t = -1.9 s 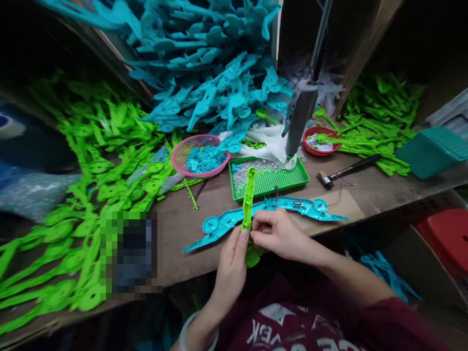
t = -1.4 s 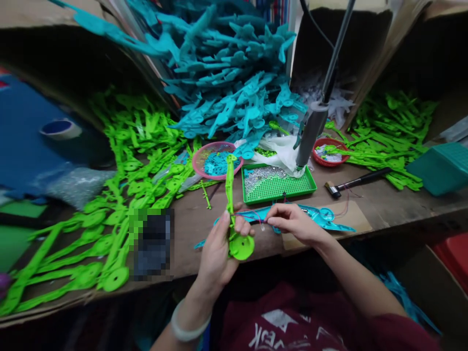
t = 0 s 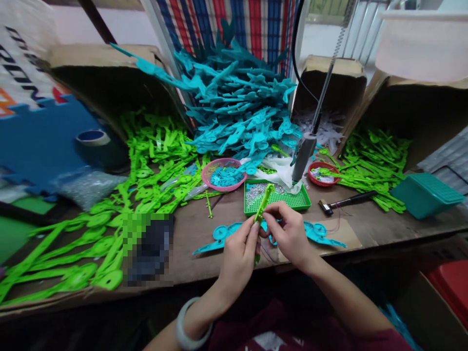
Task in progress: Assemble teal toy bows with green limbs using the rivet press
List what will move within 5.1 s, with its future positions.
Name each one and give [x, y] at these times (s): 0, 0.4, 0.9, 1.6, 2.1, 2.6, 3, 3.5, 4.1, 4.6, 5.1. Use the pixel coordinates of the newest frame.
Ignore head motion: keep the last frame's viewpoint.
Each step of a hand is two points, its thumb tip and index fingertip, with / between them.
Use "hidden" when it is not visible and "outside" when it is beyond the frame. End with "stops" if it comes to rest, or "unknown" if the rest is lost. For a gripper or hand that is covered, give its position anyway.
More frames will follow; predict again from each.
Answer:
green bow limb half with open channel: [259, 216] [260, 220] [262, 227] [263, 230] [262, 231] [264, 233] [264, 232] [260, 232] [258, 231] [262, 231] [256, 232]
left hand: [257, 226]/[263, 220] [258, 228]/[265, 229] [257, 238]/[265, 238] [260, 243]/[266, 240] [258, 245]/[263, 238] [260, 251]/[264, 236] [260, 247]/[265, 237] [257, 248]/[260, 240] [256, 245]/[259, 240] [256, 247]/[262, 237] [253, 246]/[257, 243]
right hand: [265, 214]/[264, 218] [265, 220]/[260, 223] [267, 230]/[256, 228] [269, 232]/[265, 234] [268, 235]/[263, 236] [269, 235]/[269, 241] [270, 234]/[272, 241] [263, 235]/[265, 237] [258, 231]/[263, 231] [264, 236]/[265, 239] [259, 235]/[255, 240]

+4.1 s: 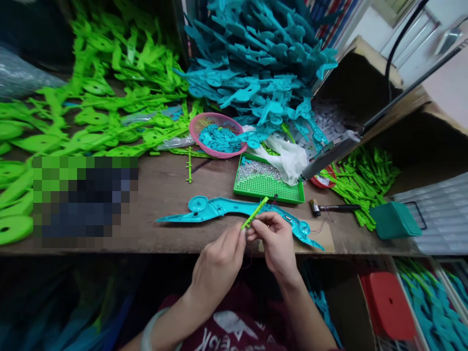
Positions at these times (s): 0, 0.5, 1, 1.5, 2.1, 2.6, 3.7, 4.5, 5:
green bow limb half with open channel: [250, 219] [254, 219] [247, 219] [246, 220] [256, 226] [261, 207] [185, 222] [189, 219] [189, 220]
teal toy bow body with wires: [249, 208] [249, 208] [249, 208] [249, 208] [249, 208] [249, 208] [270, 225] [269, 226] [274, 227]
left hand: [244, 235]/[247, 229] [244, 236]/[251, 226] [239, 233]/[243, 230] [237, 232]/[243, 241] [242, 240]/[245, 261] [253, 241]/[257, 236] [216, 239]/[207, 240] [193, 243]/[205, 232] [205, 237]/[199, 243]
right hand: [252, 220]/[255, 220] [255, 226]/[255, 229] [250, 224]/[244, 227] [249, 227]/[244, 228] [248, 236]/[261, 218] [268, 186]/[269, 183] [229, 242]/[225, 216] [222, 245]/[215, 245] [228, 238]/[227, 244]

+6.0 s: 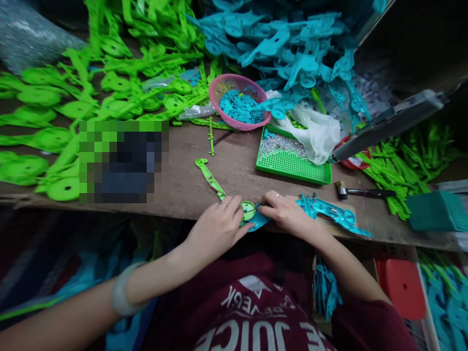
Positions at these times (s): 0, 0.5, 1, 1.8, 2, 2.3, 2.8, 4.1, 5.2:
green bow limb half with open channel: [222, 194] [227, 198] [228, 198] [227, 195] [227, 195] [227, 195] [226, 195] [227, 192] [230, 187]
teal toy bow body with wires: [303, 206] [310, 203] [314, 214] [311, 204] [312, 204] [313, 205] [317, 207] [312, 205] [310, 202]
left hand: [252, 223]/[241, 215] [267, 222]/[263, 213] [266, 223]/[266, 214] [265, 222]/[264, 217] [266, 221]/[264, 215] [270, 219]/[267, 217] [269, 218]/[274, 213] [274, 215]/[274, 213] [276, 215]/[278, 211]
right hand: [262, 218]/[260, 216] [270, 207]/[264, 210] [273, 209]/[271, 212] [278, 210]/[269, 210] [278, 209]/[267, 207] [284, 204]/[277, 208] [287, 207]/[285, 212] [288, 205]/[282, 210] [290, 205]/[282, 207]

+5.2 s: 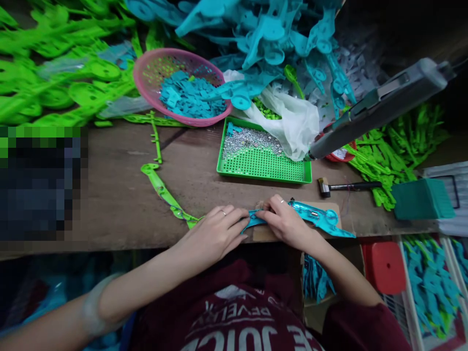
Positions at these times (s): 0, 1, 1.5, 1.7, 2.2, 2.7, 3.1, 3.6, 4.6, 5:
green bow limb half with open channel: [176, 210] [174, 200] [174, 200] [174, 200] [174, 200] [189, 210] [187, 213] [192, 216] [198, 216] [192, 216]
teal toy bow body with wires: [287, 210] [279, 214] [273, 215] [273, 216] [255, 241] [279, 217] [278, 216] [278, 215] [272, 216] [272, 216]
clear plastic limb insert: hidden hidden hidden hidden [231, 219] [152, 222] [162, 215] [174, 218] [161, 221] [161, 221]
left hand: [246, 231]/[250, 224] [244, 223]/[254, 228] [260, 238]/[265, 232] [262, 235]/[264, 231] [235, 231]/[231, 224] [166, 226]/[164, 223] [176, 218]/[174, 221] [177, 193]/[158, 205] [76, 91]/[72, 99] outside
right hand: [263, 216]/[255, 218] [334, 150]/[325, 151] unknown

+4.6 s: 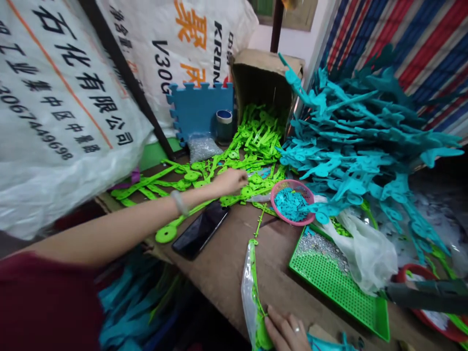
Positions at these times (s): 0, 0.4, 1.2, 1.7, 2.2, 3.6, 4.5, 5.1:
teal toy bow body with wires: [333, 345] [333, 345] [333, 345] [333, 345] [333, 345] outside outside outside
clear plastic limb insert: [248, 295] [248, 295] [248, 295] [248, 295] [248, 295] [250, 276] stops
left hand: [252, 194]/[247, 195] [232, 152]/[226, 157] [246, 303]/[248, 265] outside/[262, 308] outside/[270, 335] [264, 338]/[277, 334] [262, 331]/[282, 331] [257, 326]/[273, 333]

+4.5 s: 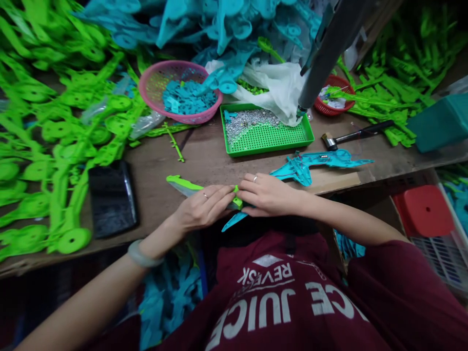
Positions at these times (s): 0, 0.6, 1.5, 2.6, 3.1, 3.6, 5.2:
clear plastic limb insert: [186, 192] [186, 193] [198, 184] [202, 179] [203, 181] [198, 179] [198, 179]
green bow limb cover half: [202, 189] [203, 191] [214, 184] [216, 178] [217, 183] [209, 185] [223, 181]
left hand: [232, 208]/[240, 195] [225, 209]/[236, 202] [238, 209]/[244, 193] [239, 201]/[239, 190] [235, 212]/[246, 194] [237, 217]/[244, 198] [240, 203]/[253, 190]
right hand: [241, 210]/[242, 198] [251, 203]/[256, 191] [246, 189]/[247, 192] [242, 193]/[240, 196] [245, 192]/[247, 197] [327, 112]/[331, 85] unknown

